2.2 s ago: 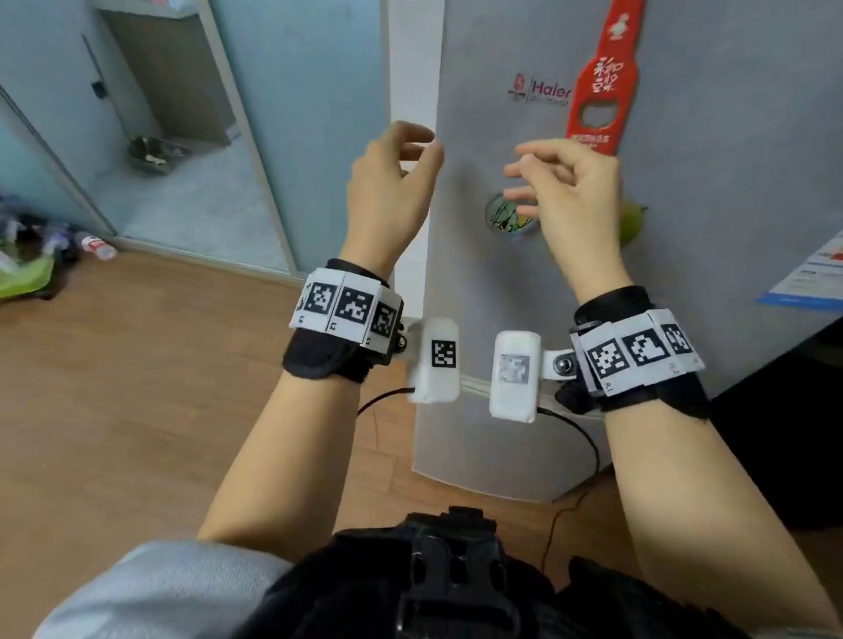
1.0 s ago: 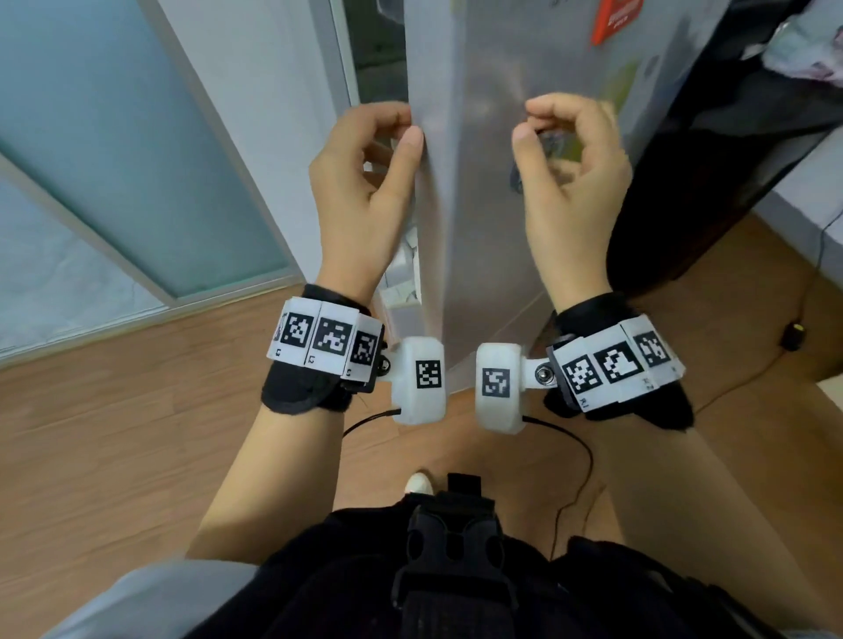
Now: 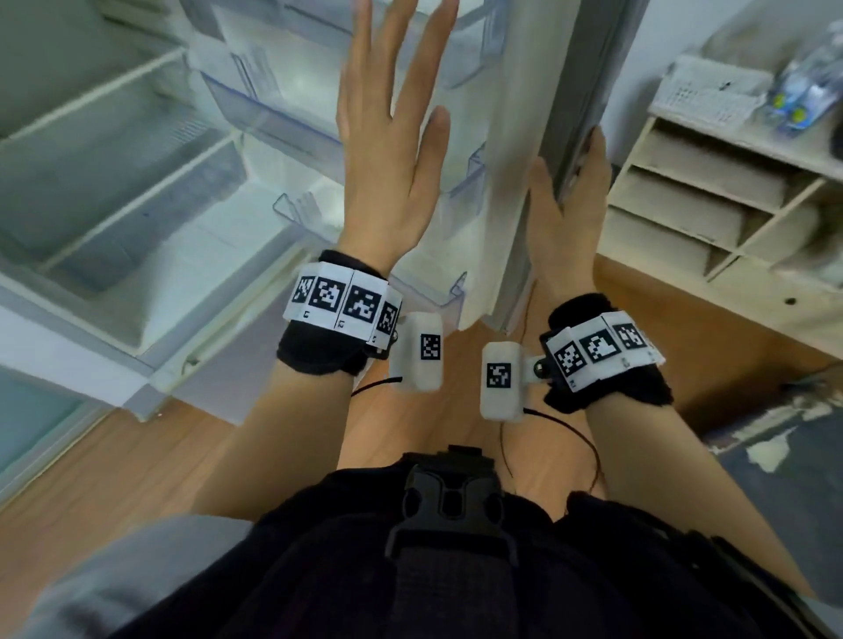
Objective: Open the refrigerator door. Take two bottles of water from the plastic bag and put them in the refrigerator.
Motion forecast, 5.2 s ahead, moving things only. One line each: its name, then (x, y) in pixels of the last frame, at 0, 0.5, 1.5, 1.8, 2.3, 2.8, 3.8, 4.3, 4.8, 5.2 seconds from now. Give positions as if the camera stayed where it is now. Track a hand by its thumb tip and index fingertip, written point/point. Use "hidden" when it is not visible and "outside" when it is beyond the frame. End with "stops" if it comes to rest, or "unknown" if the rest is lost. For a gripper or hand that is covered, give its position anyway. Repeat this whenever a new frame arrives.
gray refrigerator door: (428, 145) (416, 69) (379, 42) (380, 46) (433, 68) stops
left hand: (434, 107)/(428, 32) (566, 22)/outside outside outside outside outside outside outside outside outside
right hand: (540, 164)/(598, 138) (582, 90)/(584, 74) outside outside outside outside outside outside outside outside

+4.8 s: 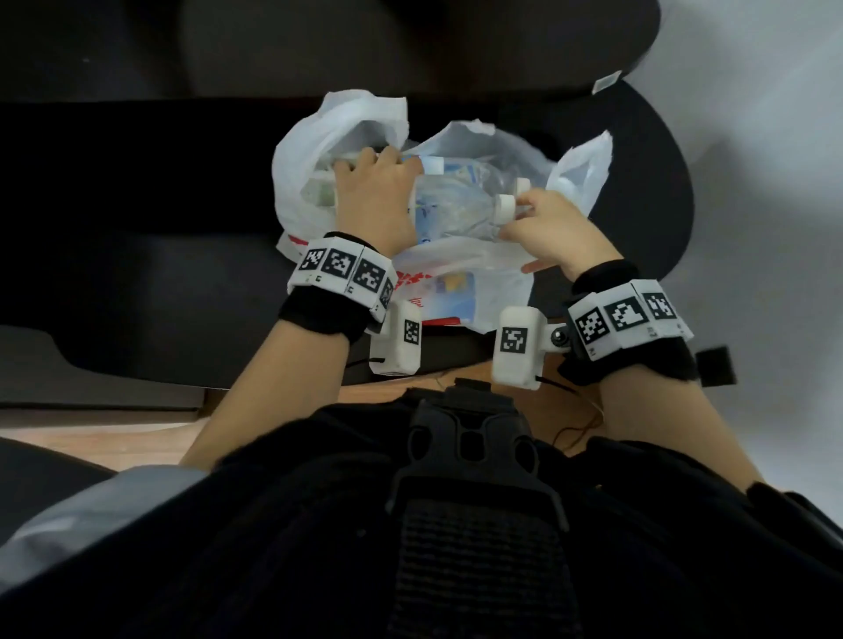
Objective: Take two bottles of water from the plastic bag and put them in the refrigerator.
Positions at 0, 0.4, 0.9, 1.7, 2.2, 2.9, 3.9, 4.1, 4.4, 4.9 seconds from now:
white plastic bag with red print: (441, 231) (425, 220) (425, 220) (425, 220) (425, 220) (425, 220) hidden hidden hidden hidden
clear water bottle with blue label: (421, 208) (457, 118) (574, 159) (595, 157) (530, 176) (115, 569) outside outside outside outside
clear water bottle with blue label: (454, 174) (451, 175) (446, 176) (435, 124) (359, 145) outside outside outside outside outside
left hand: (413, 220)/(414, 174) (492, 145)/(460, 92) (490, 171)/(474, 175) (444, 169)/(433, 113) (393, 138)/(364, 110) outside outside outside outside outside
right hand: (500, 230)/(501, 207) (452, 211)/(462, 150) (528, 176)/(539, 167) (554, 161)/(558, 145) (477, 191)/(487, 172) (102, 607)/(105, 551) outside outside outside outside

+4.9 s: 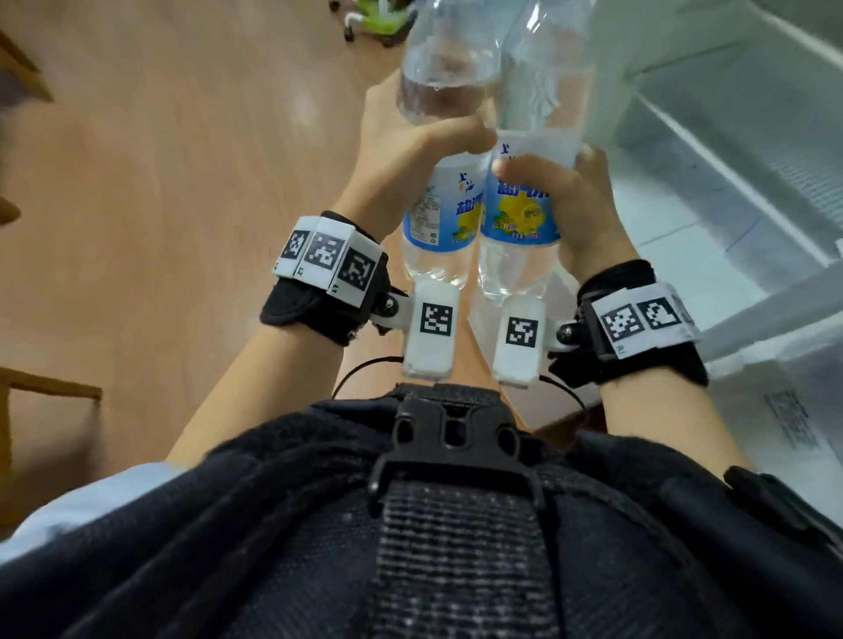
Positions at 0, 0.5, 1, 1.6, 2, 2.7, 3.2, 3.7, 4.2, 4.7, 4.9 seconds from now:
clear water bottle with blue label: (533, 145) outside outside outside outside outside outside outside outside hidden hidden
clear water bottle with blue label: (448, 145) outside outside outside outside outside outside outside outside hidden hidden
left hand: (484, 138)/(469, 107) outside outside outside outside outside outside outside outside (783, 154)/(825, 147) (686, 291)/(717, 312)
right hand: (492, 167)/(496, 146) (613, 25)/(642, 16) outside outside outside outside outside outside outside (765, 169)/(796, 164) (663, 300)/(696, 310)

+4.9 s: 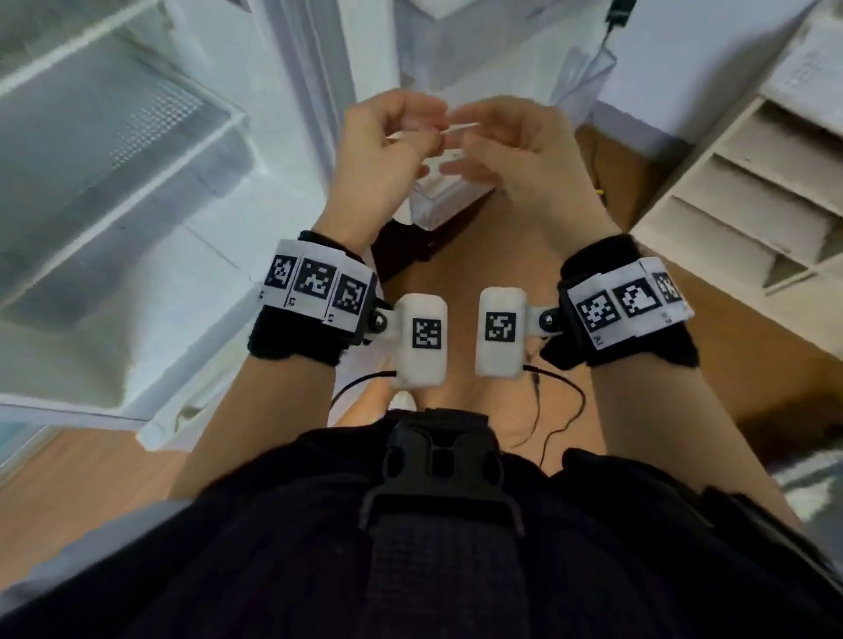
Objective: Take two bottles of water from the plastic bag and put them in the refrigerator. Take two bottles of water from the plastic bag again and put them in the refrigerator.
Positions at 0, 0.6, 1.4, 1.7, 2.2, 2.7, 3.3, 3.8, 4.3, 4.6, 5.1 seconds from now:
left hand: (428, 136)/(442, 113) (756, 51)/(771, 44) outside outside outside outside outside outside outside outside outside
right hand: (462, 139)/(452, 122) (770, 102)/(761, 90) outside outside outside outside outside outside outside outside outside

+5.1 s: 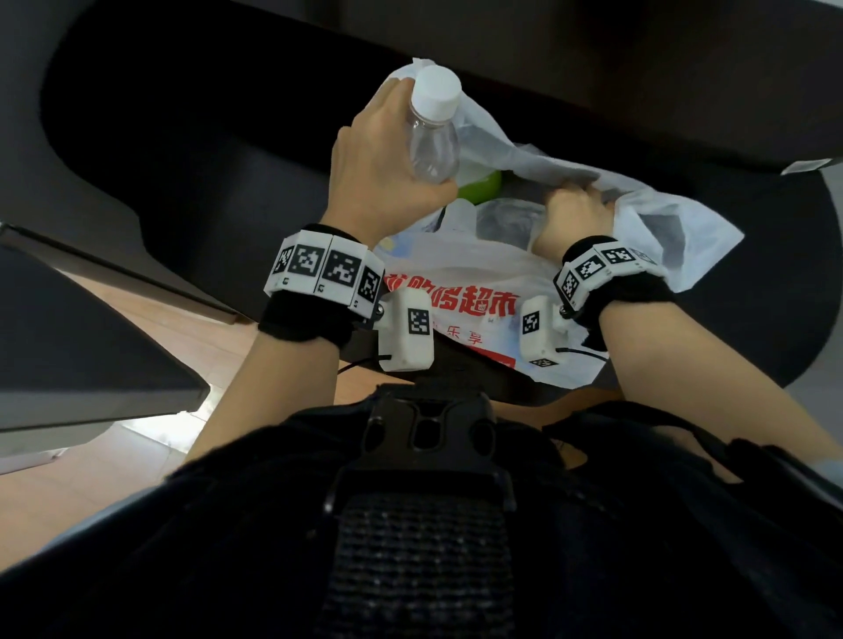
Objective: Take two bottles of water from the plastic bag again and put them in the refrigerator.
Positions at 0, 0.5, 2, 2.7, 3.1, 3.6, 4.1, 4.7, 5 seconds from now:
clear water bottle with blue label: (419, 165) (424, 167) outside outside outside outside outside outside outside
clear water bottle with blue label: (540, 224) (559, 183) outside outside outside outside outside outside outside
left hand: (456, 168)/(425, 117) (468, 166)/(432, 111) outside outside outside outside outside outside outside
right hand: (541, 229)/(553, 208) (541, 202)/(577, 168) outside outside outside outside outside outside outside

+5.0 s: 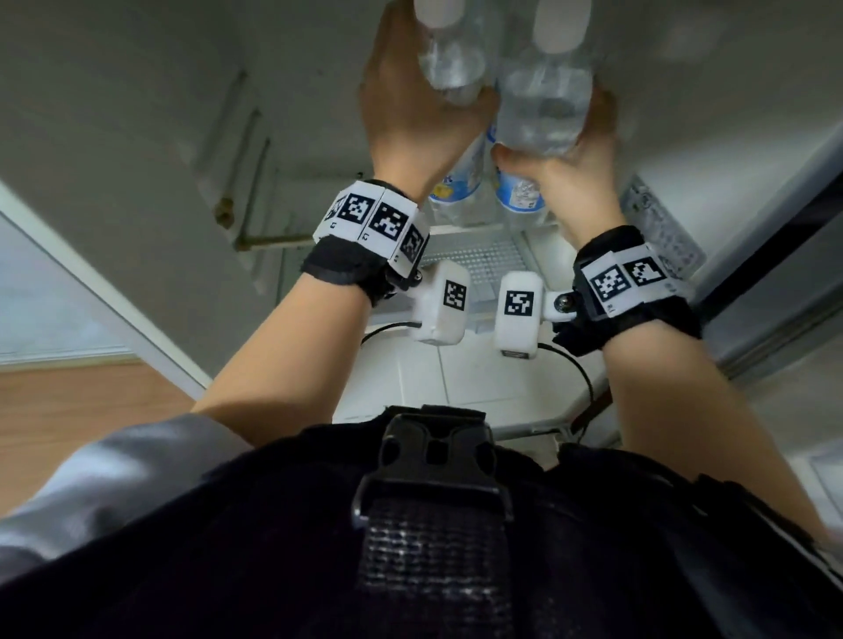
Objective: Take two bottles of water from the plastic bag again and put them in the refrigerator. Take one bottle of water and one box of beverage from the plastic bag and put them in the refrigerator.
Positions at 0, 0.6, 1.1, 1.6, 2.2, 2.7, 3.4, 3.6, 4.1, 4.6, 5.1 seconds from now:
clear water bottle with blue label: (456, 112) (470, 99) (468, 103) (466, 108) (467, 113) (469, 113) (468, 167) hidden hidden hidden hidden
clear water bottle with blue label: (537, 119) (530, 100) (533, 102) (532, 111) (535, 116) (532, 111) (524, 169) hidden hidden hidden hidden
left hand: (485, 74)/(435, 39) (511, 62)/(451, 3) (495, 163)/(440, 68) (483, 181)/(440, 127) (476, 209)/(444, 164) (480, 207)/(448, 165) (461, 271)/(473, 234) (522, 357)/(557, 348) outside outside outside
right hand: (484, 152)/(540, 91) (495, 119)/(555, 90) (482, 144)/(543, 110) (477, 183)/(532, 143) (481, 206)/(520, 173) (488, 195)/(523, 159) (538, 288)/(537, 266) (582, 384)/(583, 362) outside outside outside

